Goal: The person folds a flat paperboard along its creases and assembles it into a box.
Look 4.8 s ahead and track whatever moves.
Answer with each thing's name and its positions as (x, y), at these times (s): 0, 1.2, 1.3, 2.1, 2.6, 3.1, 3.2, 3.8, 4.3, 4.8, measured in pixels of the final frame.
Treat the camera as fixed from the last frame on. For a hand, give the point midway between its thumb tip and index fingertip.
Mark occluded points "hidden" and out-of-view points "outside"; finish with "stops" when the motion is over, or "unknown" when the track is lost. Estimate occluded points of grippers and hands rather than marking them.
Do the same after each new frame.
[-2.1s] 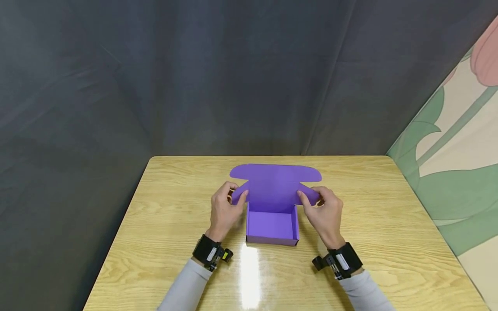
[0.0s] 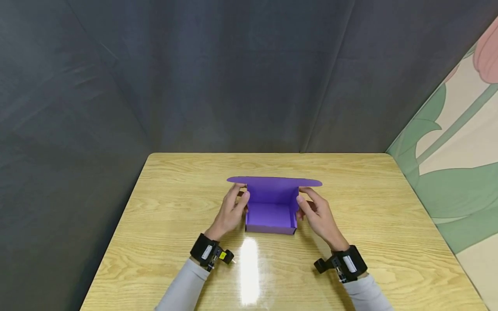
left hand: (255, 190) (256, 196) (256, 197) (254, 206) (251, 209) (257, 215) (256, 216) (257, 214) (256, 208) (258, 197)
right hand: (302, 194) (301, 201) (301, 202) (300, 209) (304, 215) (298, 218) (298, 218) (298, 218) (300, 210) (293, 209)

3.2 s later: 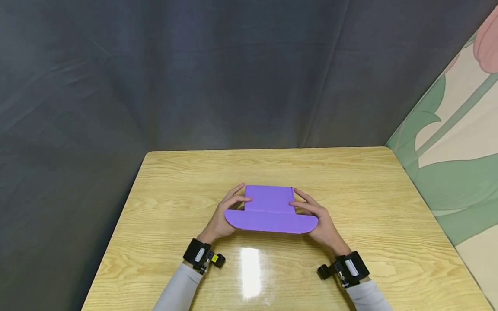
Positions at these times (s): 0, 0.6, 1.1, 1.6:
left hand: (255, 213) (257, 211) (255, 205) (257, 194)
right hand: (297, 215) (297, 214) (299, 206) (292, 205)

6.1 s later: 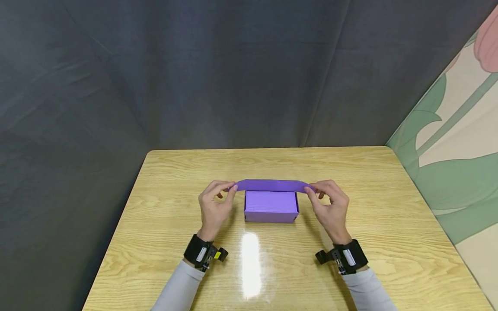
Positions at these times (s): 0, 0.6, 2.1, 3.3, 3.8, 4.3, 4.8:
left hand: (241, 185) (244, 187) (253, 188) stops
right hand: (313, 189) (312, 189) (305, 190) (303, 194) stops

